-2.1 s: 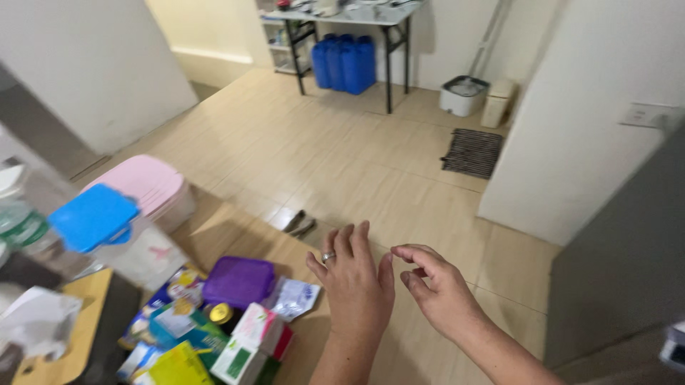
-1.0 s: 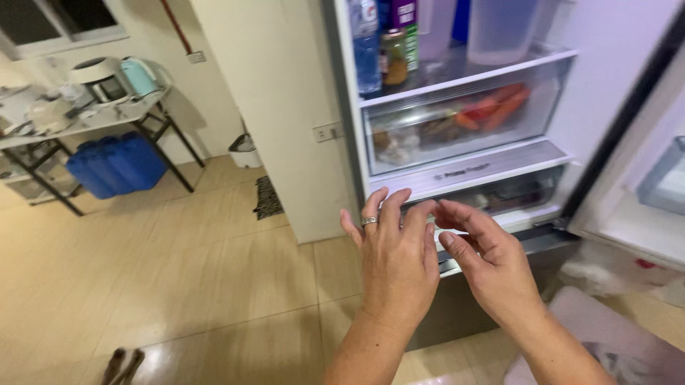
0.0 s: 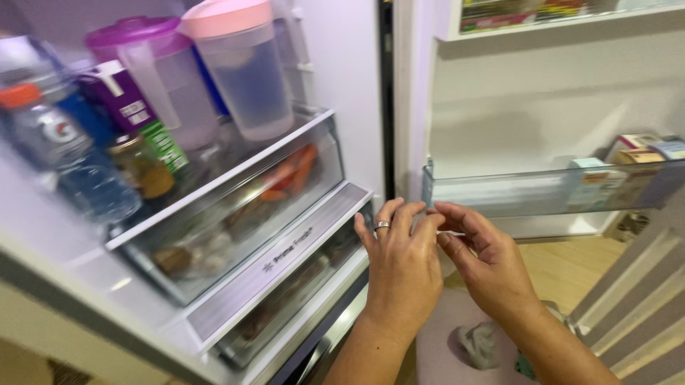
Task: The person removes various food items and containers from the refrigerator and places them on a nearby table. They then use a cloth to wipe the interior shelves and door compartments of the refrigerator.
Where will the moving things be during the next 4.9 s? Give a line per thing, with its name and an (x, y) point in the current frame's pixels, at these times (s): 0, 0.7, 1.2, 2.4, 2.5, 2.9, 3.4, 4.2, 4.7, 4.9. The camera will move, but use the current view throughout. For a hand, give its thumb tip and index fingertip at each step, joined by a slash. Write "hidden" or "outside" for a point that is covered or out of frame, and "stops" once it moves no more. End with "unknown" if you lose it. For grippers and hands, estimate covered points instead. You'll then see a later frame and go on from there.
light blue medicine box: (590, 182) (590, 182) (590, 182) (568, 139) (571, 142) (581, 150) (578, 151) (570, 129) (564, 127) (548, 148)
white Difflam medicine box: hidden hidden hidden (594, 120) (595, 115) (580, 116) (577, 117) (562, 96) (548, 87) (528, 104)
tan and brown medicine box: (638, 167) (638, 167) (638, 167) (638, 167) (638, 167) (638, 167) (612, 164) (596, 145) (576, 108) (553, 124)
left hand: (430, 240)/(438, 222) (556, 223)/(565, 206) (594, 163)/(583, 157) (587, 134)/(565, 110) (591, 141)/(560, 119) (599, 156)/(582, 134) (593, 158)/(581, 137) (591, 135)/(575, 112) (579, 141)/(567, 106) (563, 163)/(549, 126)
right hand: (441, 237)/(435, 206) (574, 211)/(563, 190) (613, 164)/(589, 163) (584, 122)/(583, 107) (585, 115)/(586, 104) (582, 117)/(572, 101) (620, 160)/(599, 156) (591, 140)/(579, 124) (576, 125)/(563, 95) (554, 143)/(539, 112)

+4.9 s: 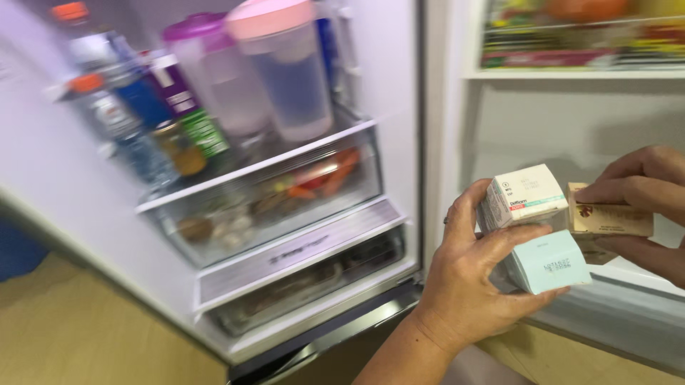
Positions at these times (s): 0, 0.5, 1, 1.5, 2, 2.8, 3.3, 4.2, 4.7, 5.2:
light blue medicine box: (546, 264) outside outside hidden hidden hidden hidden hidden hidden hidden
white Difflam medicine box: (522, 199) outside hidden hidden hidden hidden hidden hidden hidden hidden
tan and brown medicine box: (608, 217) (280, 349) outside outside hidden hidden hidden hidden hidden hidden
left hand: (555, 296)/(540, 239) outside outside outside outside unknown
right hand: (602, 244)/(585, 197) (328, 335)/(295, 296) outside outside outside unknown

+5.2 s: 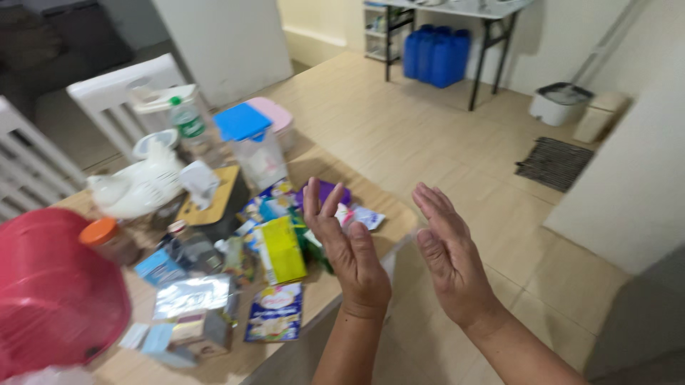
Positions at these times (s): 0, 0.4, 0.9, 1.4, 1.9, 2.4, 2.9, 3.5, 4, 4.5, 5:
left hand: (353, 221)/(340, 185) (627, 220)/(595, 167) outside unknown
right hand: (419, 233)/(415, 194) outside/(675, 197) outside unknown

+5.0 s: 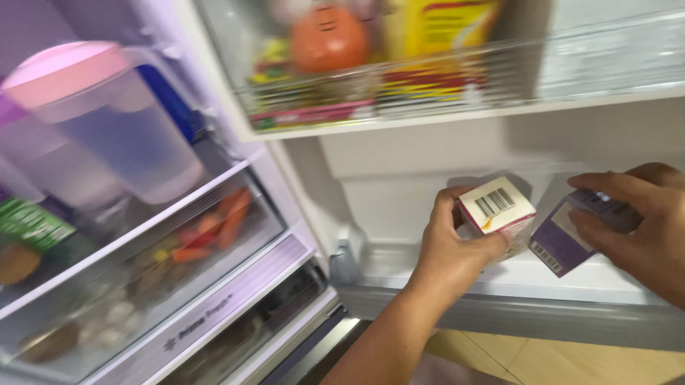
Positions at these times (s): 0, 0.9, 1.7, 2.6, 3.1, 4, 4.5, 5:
white and maroon box with barcode: (498, 212) outside hidden hidden hidden hidden hidden hidden
purple medicine box: (578, 230) outside hidden hidden hidden hidden hidden hidden
left hand: (502, 239)/(475, 194) outside unknown
right hand: (580, 221)/(581, 187) outside/(113, 340) outside unknown

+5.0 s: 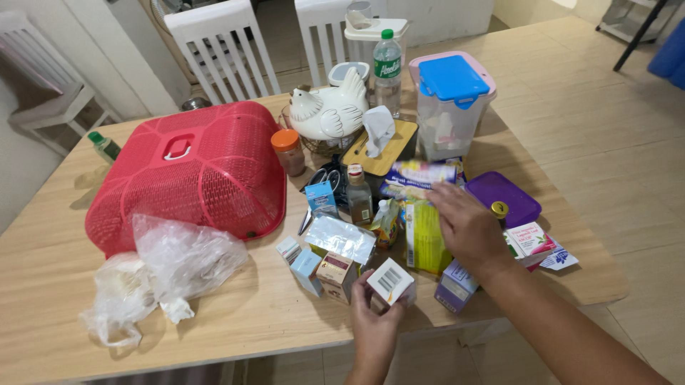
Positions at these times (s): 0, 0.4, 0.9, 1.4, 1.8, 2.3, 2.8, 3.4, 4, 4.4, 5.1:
white and maroon box with barcode: (391, 284) (394, 262) (403, 268) (403, 268) hidden hidden hidden hidden hidden hidden hidden
blue and white mayonnaise pouch: (418, 181) (428, 220) (435, 243) (435, 243) hidden hidden hidden hidden hidden hidden hidden
left hand: (403, 296)/(375, 271) (407, 278)/(363, 256) (480, 272)/(446, 231) outside unknown
right hand: (437, 214)/(430, 194) (448, 246)/(440, 230) (483, 255)/(474, 236) outside unknown

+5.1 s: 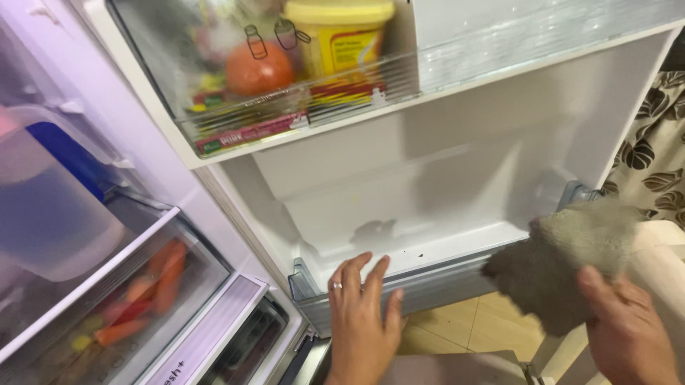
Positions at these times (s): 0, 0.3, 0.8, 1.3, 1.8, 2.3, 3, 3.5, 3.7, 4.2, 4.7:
grey cleaning cloth: (562, 262) (393, 274) (500, 265) (442, 247) (412, 149) (390, 189) (393, 155) (375, 161) (425, 139) (304, 182) (314, 187)
left hand: (398, 295)/(383, 263) (371, 298)/(373, 290) (372, 293)/(368, 279) (360, 261)/(351, 240) (355, 245)/(335, 211) (355, 246)/(350, 232) (350, 243)/(346, 228) (349, 239)/(346, 230) (351, 246)/(347, 236) (349, 245)/(345, 235) (350, 241)/(346, 236)
right hand: (578, 281)/(564, 272) (421, 309)/(407, 283) (522, 273)/(502, 237) (465, 213)/(457, 198) (337, 169)/(342, 117) (390, 197)/(361, 194) (388, 179)/(360, 170) (386, 175)/(359, 167) (411, 129)/(417, 83) (299, 187)/(265, 173) (327, 205)/(307, 195)

